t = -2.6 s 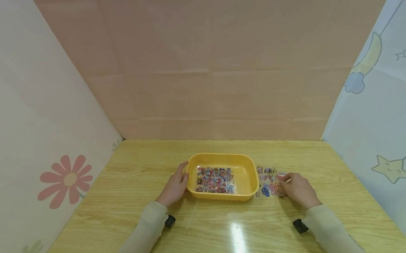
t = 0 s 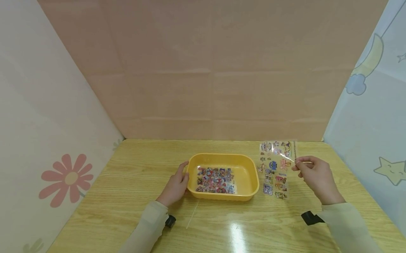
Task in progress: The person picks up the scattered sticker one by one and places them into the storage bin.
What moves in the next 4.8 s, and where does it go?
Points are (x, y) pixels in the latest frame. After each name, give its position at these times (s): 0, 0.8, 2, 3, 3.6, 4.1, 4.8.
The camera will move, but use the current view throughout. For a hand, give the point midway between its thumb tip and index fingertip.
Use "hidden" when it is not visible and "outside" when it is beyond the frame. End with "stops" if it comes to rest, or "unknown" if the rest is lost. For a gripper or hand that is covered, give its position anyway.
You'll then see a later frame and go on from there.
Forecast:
clear sticker sheet with small blue and pink cartoon characters: (278, 157) (275, 152) (246, 162) (230, 171) (224, 178) (214, 180) (214, 180)
right hand: (302, 161) (297, 157) (266, 166) (248, 174) (242, 177) (242, 178) (259, 169)

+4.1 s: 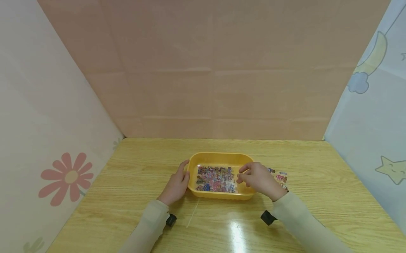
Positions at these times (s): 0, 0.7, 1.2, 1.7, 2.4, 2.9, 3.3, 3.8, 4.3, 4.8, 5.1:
right hand: (242, 177) (260, 168) (279, 173) (284, 185) (285, 185) (283, 185) (283, 185) (286, 186) (288, 186) (291, 184) (294, 177)

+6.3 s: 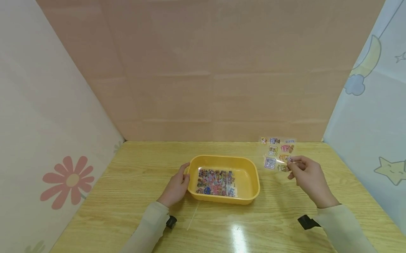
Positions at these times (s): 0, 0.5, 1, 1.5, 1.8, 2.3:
clear sticker sheet with square cartoon pictures: (277, 155) (270, 153) (252, 158) (236, 166) (230, 170) (225, 176)
right hand: (294, 161) (287, 161) (269, 165) (252, 170) (245, 173) (237, 177)

